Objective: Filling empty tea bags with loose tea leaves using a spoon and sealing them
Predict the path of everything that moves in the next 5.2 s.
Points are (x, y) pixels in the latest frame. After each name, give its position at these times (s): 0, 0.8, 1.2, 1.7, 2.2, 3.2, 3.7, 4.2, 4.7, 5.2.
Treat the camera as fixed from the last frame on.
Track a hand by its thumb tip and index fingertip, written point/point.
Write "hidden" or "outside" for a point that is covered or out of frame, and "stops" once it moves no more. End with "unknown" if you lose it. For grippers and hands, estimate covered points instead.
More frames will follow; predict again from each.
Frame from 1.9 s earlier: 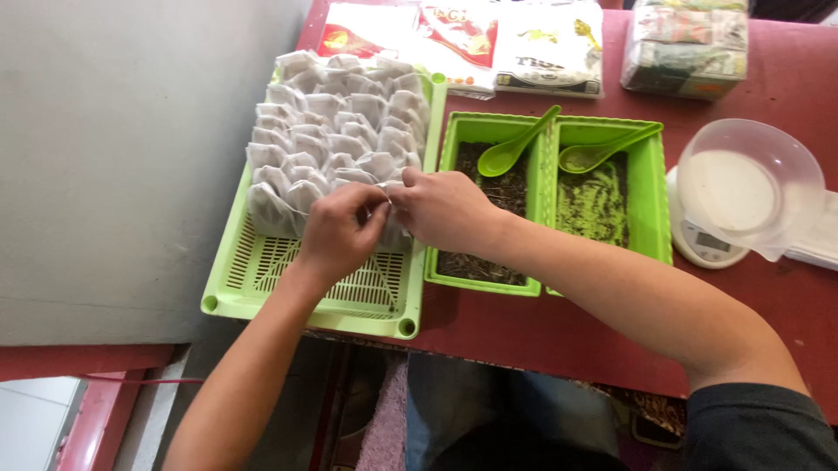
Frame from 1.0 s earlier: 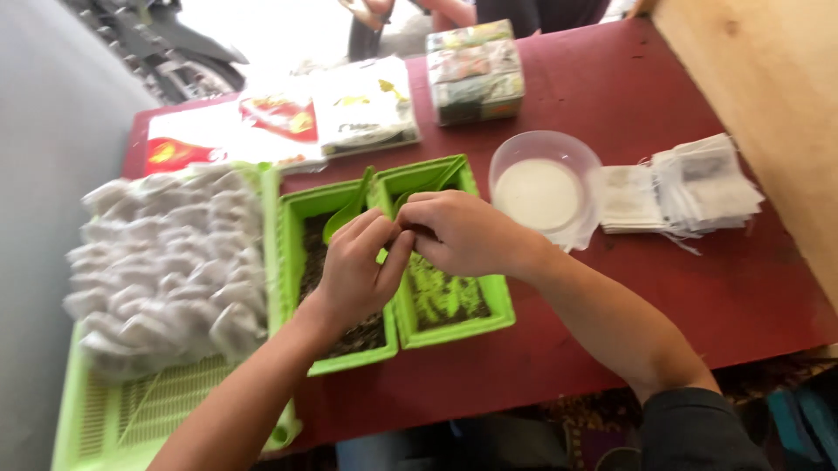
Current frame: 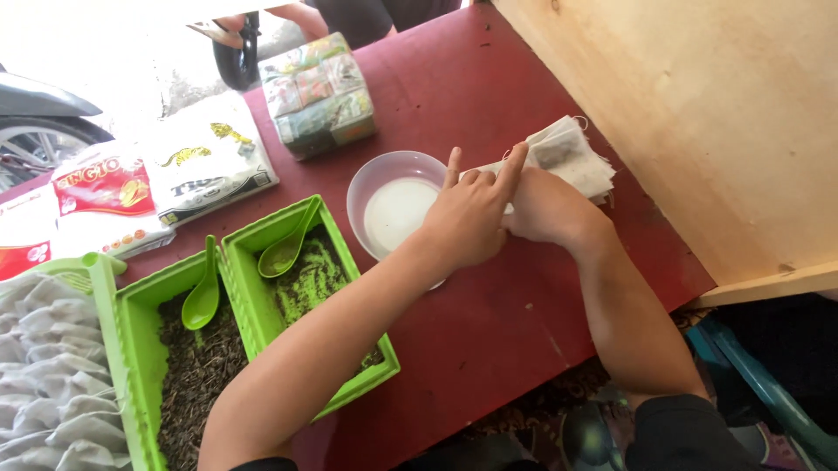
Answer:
white drawstring tea bag: hidden hidden (515, 220) (429, 243) (207, 377) (183, 380) (177, 389) (168, 385) (170, 380) (183, 361)
left hand: (497, 232)/(518, 147) (492, 233)/(511, 157) (498, 211)/(503, 139) (426, 198)/(421, 155) (211, 348)/(210, 351) (193, 362)/(187, 376) (205, 362)/(177, 386) (192, 357)/(165, 372) (219, 363)/(179, 344) (233, 358)/(176, 320)
right hand: (490, 230)/(499, 209) (497, 219)/(503, 208) (497, 185)/(503, 183) (408, 185)/(407, 178) (178, 354)/(158, 345) (189, 363)/(177, 349) (167, 386)/(163, 384) (154, 374)/(151, 375) (163, 377)/(164, 389) (177, 350)/(179, 363)

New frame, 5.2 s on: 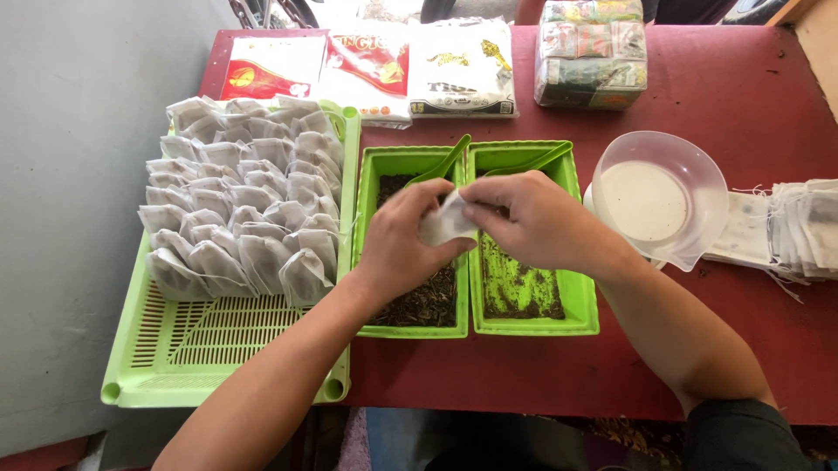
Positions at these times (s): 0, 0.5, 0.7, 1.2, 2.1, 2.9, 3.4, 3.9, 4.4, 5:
white drawstring tea bag: (449, 222) (440, 227) (436, 229) (436, 231) (446, 224) (443, 227) (411, 194) (406, 191) (403, 187) (365, 170)
green plastic spoon: (443, 166) (443, 166) (443, 166) (443, 166) (443, 166) (443, 166) (443, 166) (446, 164) (440, 171) (409, 224)
left hand: (471, 243)/(453, 187) (459, 234)/(455, 177) (446, 237)/(448, 199) (463, 241)/(464, 190) (467, 254)/(455, 242) (472, 264)/(453, 250) (437, 214)/(427, 211) (432, 203)/(422, 204) (426, 190)/(415, 203) (385, 160)/(377, 184)
right hand: (468, 210)/(459, 221) (450, 232)/(436, 231) (448, 230)/(442, 229) (451, 230)/(440, 236) (463, 238)/(461, 229) (451, 246)/(457, 242) (477, 195)/(473, 188) (469, 163)/(473, 148) (451, 168)/(454, 156) (419, 194)/(413, 205)

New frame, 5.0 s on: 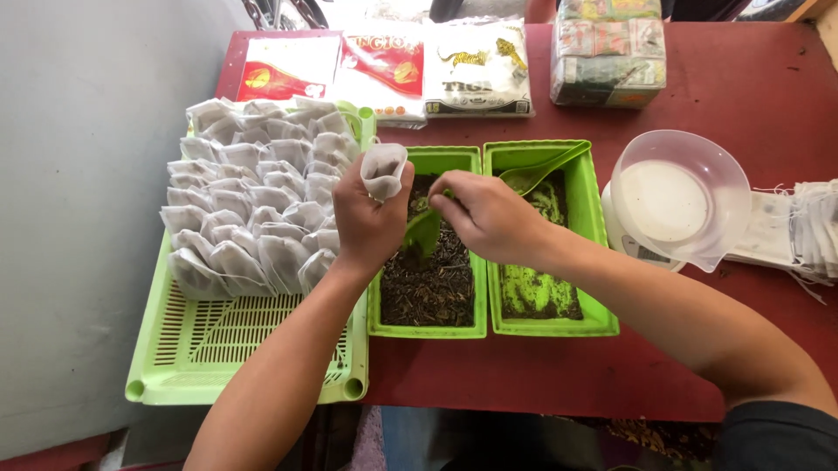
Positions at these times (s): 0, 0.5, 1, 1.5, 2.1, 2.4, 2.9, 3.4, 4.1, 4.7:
white drawstring tea bag: (382, 171) (392, 174) (390, 173) (392, 176) (391, 176) (381, 169) (384, 171) (395, 175) (408, 182) (415, 188)
green plastic spoon: (426, 225) (430, 233) (417, 220) (421, 170) (426, 175) (426, 201) (447, 215) (434, 200) hidden hidden
left hand: (403, 161)/(394, 186) (414, 167)/(404, 188) (414, 164)/(402, 183) (413, 166)/(401, 188) (415, 167)/(406, 185) (407, 167)/(404, 186) (412, 167)/(408, 187) (420, 172)/(410, 197) (426, 182)/(426, 190) (427, 184)/(421, 202)
right hand: (436, 195)/(429, 206) (440, 194)/(438, 205) (427, 185)/(427, 198) (417, 142)/(422, 143) (443, 194)/(434, 189) (453, 207)/(445, 200) (468, 185)/(460, 191) (448, 164)/(444, 176) (445, 182)/(450, 179) (444, 176)/(449, 167)

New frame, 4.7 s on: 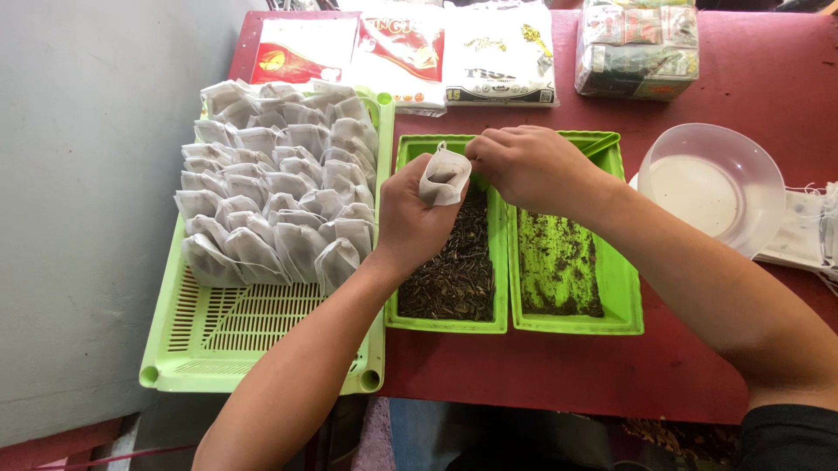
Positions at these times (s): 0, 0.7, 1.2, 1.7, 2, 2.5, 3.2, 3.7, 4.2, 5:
white drawstring tea bag: (444, 178) (436, 171) (433, 170) (411, 158) (412, 156) (445, 178) (466, 205) (472, 205) (460, 200) (464, 193)
green plastic spoon: hidden (472, 206) (480, 205) (475, 213) (478, 211) (507, 198) (528, 164) (515, 164) (493, 178) (484, 181)
left hand: (456, 174)/(449, 192) (452, 167)/(446, 181) (453, 166)/(443, 184) (430, 151)/(427, 173) (432, 153)/(425, 175) (465, 189)/(459, 191) (487, 225)/(481, 209) (493, 227)/(479, 199) (481, 214)/(468, 193) (497, 209)/(473, 154)
right hand: (471, 167)/(476, 157) (468, 178)/(478, 194) (481, 164)/(482, 188) (487, 161)/(484, 185) (491, 161)/(487, 180) (528, 138)/(519, 160) (565, 107)/(552, 129) (537, 126)/(523, 145) (509, 175)/(494, 179) (504, 198)/(482, 187)

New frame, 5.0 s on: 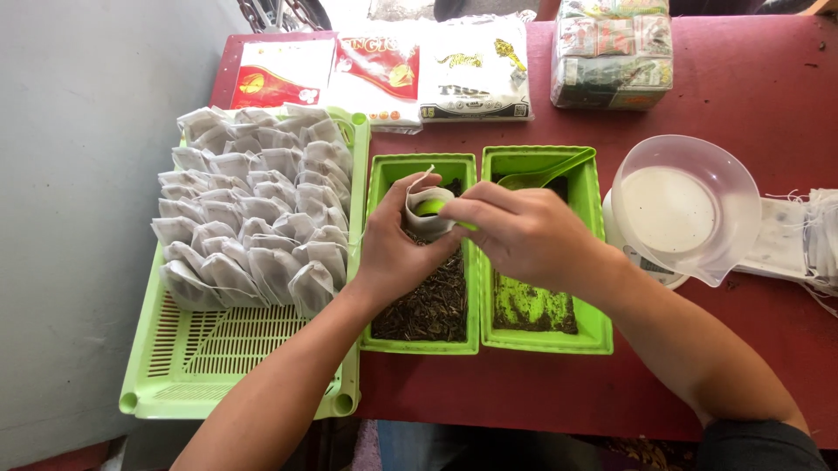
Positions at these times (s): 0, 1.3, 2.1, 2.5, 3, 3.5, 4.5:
white drawstring tea bag: (428, 216) (430, 224) (417, 223) (408, 210) (381, 200) (376, 199) (360, 194)
green plastic spoon: (439, 208) (446, 211) (445, 203) (472, 181) (429, 181) (427, 204) (444, 232)
left hand: (462, 231)/(436, 177) (453, 245)/(444, 207) (437, 230)/(442, 209) (430, 220)/(428, 212) (413, 193)/(407, 193) (411, 196)/(405, 198) (396, 181)/(391, 184)
right hand: (458, 225)/(439, 214) (466, 221)/(450, 213) (484, 200)/(466, 194) (512, 176)/(495, 170) (441, 180)/(437, 172) (437, 200)/(429, 201) (458, 193)/(455, 207)

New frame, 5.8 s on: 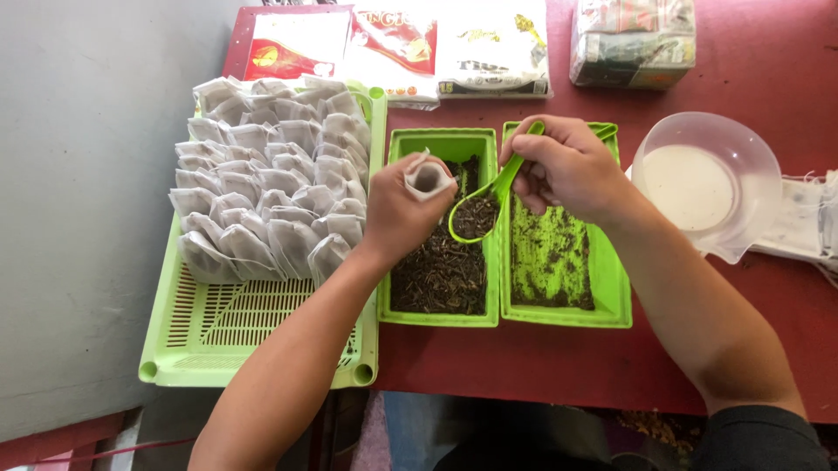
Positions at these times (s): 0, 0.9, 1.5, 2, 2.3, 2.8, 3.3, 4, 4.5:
white drawstring tea bag: (427, 179) (450, 203) (456, 206) (454, 211) (455, 215) (443, 198) (439, 196) (436, 190) (420, 180)
green plastic spoon: (490, 196) (496, 159) (485, 165) (469, 183) (458, 195) (451, 188) (455, 181) (481, 157) (483, 162)
left hand: (456, 183)/(449, 181) (472, 220)/(472, 203) (479, 220)/(475, 201) (477, 226)/(479, 193) (481, 214)/(483, 180) (484, 193)/(471, 166) (465, 200)/(465, 170) (464, 195)/(463, 171) (441, 171)/(433, 146)
right hand: (519, 141)/(503, 159) (540, 115)/(519, 127) (517, 140)/(501, 146) (495, 170)/(478, 169) (479, 185)/(461, 186) (478, 211)/(457, 198) (487, 211)/(466, 197) (528, 156)/(504, 147) (508, 143)/(494, 142)

